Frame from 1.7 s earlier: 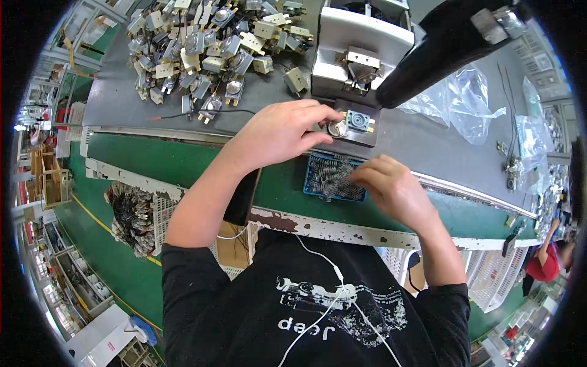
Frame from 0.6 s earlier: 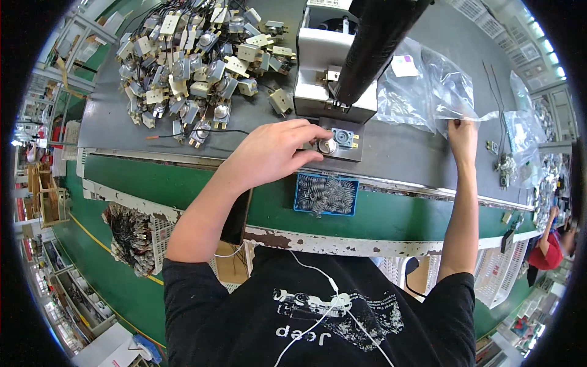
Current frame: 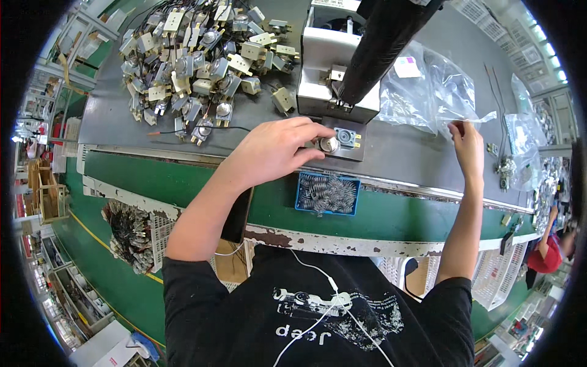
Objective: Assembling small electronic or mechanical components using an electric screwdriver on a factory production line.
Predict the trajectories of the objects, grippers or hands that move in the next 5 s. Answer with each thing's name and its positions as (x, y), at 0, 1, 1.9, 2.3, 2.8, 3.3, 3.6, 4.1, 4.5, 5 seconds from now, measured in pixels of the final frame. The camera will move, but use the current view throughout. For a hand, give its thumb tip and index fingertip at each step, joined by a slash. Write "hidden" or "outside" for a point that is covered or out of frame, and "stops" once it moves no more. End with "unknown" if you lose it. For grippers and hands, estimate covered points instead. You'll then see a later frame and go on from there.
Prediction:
black electric screwdriver: (385, 39) (385, 39) (436, 62) (434, 75) (424, 87) (427, 88) (424, 93) (425, 97) (423, 99) (404, 74)
metal thermostat with capillary wire: (338, 140) (333, 140) (348, 137) stops
left hand: (319, 156)/(332, 134) (316, 153)/(325, 131) (340, 145)/(347, 126) (340, 146)/(344, 128) (341, 145)/(337, 133) (340, 142)/(338, 133) (340, 143)/(338, 135) (340, 143)/(341, 137) (339, 142)/(340, 136) (340, 146)/(334, 130)
right hand: (453, 125)/(457, 124) (358, 141)/(354, 131) (496, 57)/(431, 2) (435, 76)/(416, 16) (386, 65)/(407, 31) (380, 69)/(437, 21) (394, 68)/(421, 34) (393, 75)/(449, 35) (388, 80)/(415, 41) (341, 64)/outside

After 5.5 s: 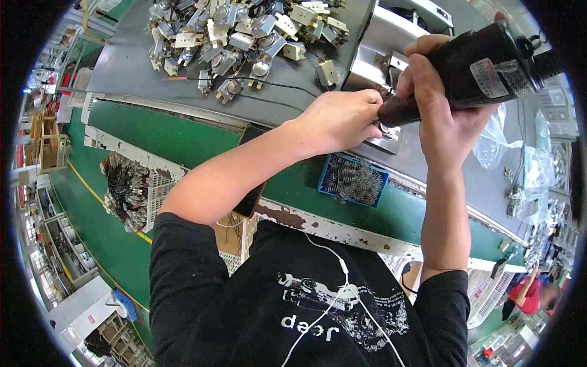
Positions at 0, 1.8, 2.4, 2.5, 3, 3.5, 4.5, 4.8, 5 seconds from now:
black electric screwdriver: (459, 81) (485, 50) (468, 20) (470, 24) (503, 104) (486, 107) (484, 107) (494, 99) (490, 92)
left hand: (376, 135)/(374, 113) (378, 137)/(386, 121) (376, 136)/(385, 120) (375, 137)/(385, 120) (380, 138)/(385, 121) (378, 138)/(384, 122) (377, 139)/(388, 124) (373, 147)/(386, 132) (374, 148)/(385, 133)
right hand: (414, 60)/(478, 16) (455, 22)/(474, 9) outside outside (478, 67)/(490, 51) (460, 75)/(480, 60) (464, 84)/(509, 49) (484, 70)/(484, 47) (476, 61)/(482, 48)

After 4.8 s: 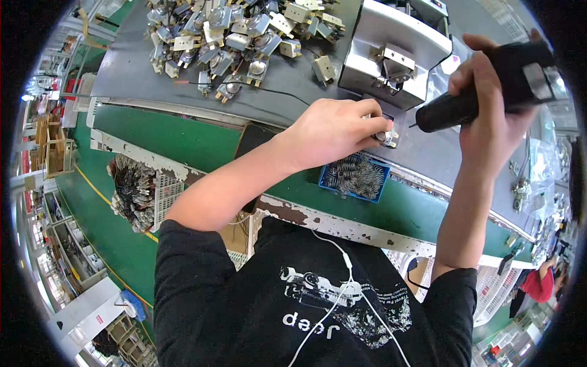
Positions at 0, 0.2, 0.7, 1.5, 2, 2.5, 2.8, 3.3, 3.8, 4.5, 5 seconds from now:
black electric screwdriver: (491, 89) (486, 82) (475, 93) (503, 77) (494, 51) (494, 51) (494, 51) (494, 51) (494, 51) (494, 51) (513, 93)
metal thermostat with capillary wire: (386, 137) (386, 138) (134, 153) hidden hidden hidden hidden hidden hidden hidden hidden
metal thermostat with capillary wire: hidden hidden hidden (304, 7) (347, 98) (419, 159) (448, 154) (435, 154) (381, 119) (384, 126) (389, 127)
left hand: (373, 144)/(385, 129) (374, 144)/(384, 130) (143, 164)/(133, 153) (301, 18)/outside (345, 104)/(335, 66) (309, 19)/(322, 9) (193, 26)/(206, 17) (341, 134)/(364, 113) (326, 111)/(320, 102) (372, 135)/(379, 119) (376, 134)/(381, 122)
right hand: (479, 59)/(479, 37) (471, 51)/(476, 37) (481, 58)/(514, 36) (489, 78)/(533, 75) (370, 118)/(370, 70) (403, 156)/(393, 135) (438, 152)/(429, 138) (411, 161)/(407, 131) (387, 135)/(386, 110) (426, 127)/(424, 113) (514, 60)/(515, 25)

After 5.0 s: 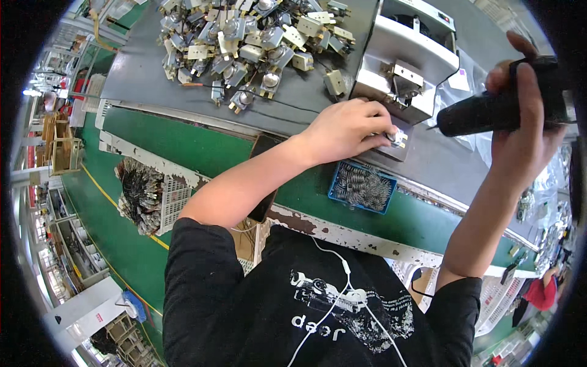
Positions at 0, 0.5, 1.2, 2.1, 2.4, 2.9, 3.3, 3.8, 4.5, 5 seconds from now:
black electric screwdriver: (514, 104) (500, 106) (479, 107) (477, 102) (480, 104) (505, 132) (509, 135) (473, 99) (453, 74) (453, 80)
left hand: (383, 144)/(388, 132) (383, 144)/(389, 131) (383, 142)/(390, 132) (383, 142)/(391, 133) (383, 146)/(393, 134) (397, 141)/(399, 132) (412, 31)/(411, 20) (383, 143)/(383, 126) stops
right hand: (514, 71)/(516, 36) (518, 124)/(517, 62) (451, 85)/(511, 53) (441, 80)/(497, 47) (444, 86)/(487, 43) (517, 113)/(521, 64) unknown

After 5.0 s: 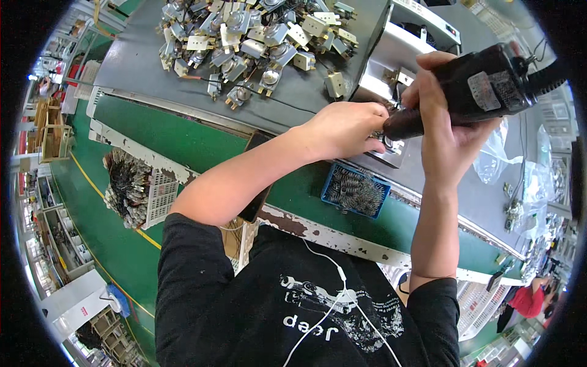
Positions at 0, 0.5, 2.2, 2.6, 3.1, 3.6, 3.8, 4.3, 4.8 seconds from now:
black electric screwdriver: (459, 95) (456, 95) (493, 88) stops
left hand: (382, 149)/(380, 129) (379, 150)/(381, 130) (357, 151)/(372, 131) (357, 151)/(373, 131) (352, 152)/(369, 132) (353, 147)/(371, 129) stops
right hand: (417, 78)/(459, 55) (412, 85)/(473, 31) (415, 154)/(419, 146) (429, 161)/(431, 155) (427, 175)/(428, 171) (483, 156)/(485, 154) (483, 155)/(486, 154) (480, 153)/(484, 154) (484, 157)/(487, 157)

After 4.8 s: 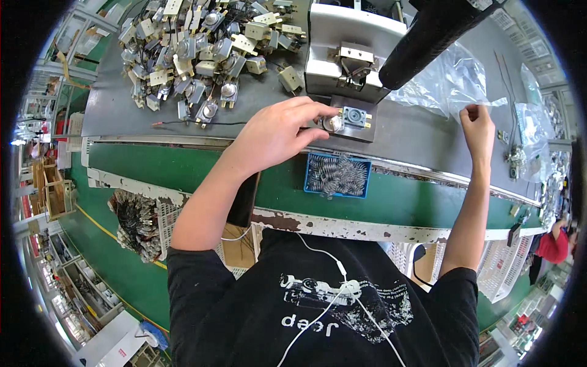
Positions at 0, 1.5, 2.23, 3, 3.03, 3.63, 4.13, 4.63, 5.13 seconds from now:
black electric screwdriver: (431, 35) (431, 35) (431, 35) (431, 35) (431, 35) (454, 44) (453, 68) (431, 64) (422, 63)
metal thermostat with capillary wire: (346, 119) (347, 120) (343, 119) (347, 121) (346, 120) (359, 116) stops
left hand: (324, 137)/(332, 115) (326, 137)/(338, 113) (325, 134)/(335, 110) (328, 134)/(336, 113) (329, 134)/(336, 113) (353, 125)/(357, 105) (351, 127)/(352, 109) (351, 127)/(349, 110) (351, 127)/(346, 109)
right hand: (466, 109)/(470, 109) (460, 103)/(464, 98) (390, 124)/(386, 109) (394, 103)/(408, 84) (413, 90)/(439, 71) (535, 69)/outside (445, 33)/outside (404, 36)/outside (390, 41)/outside

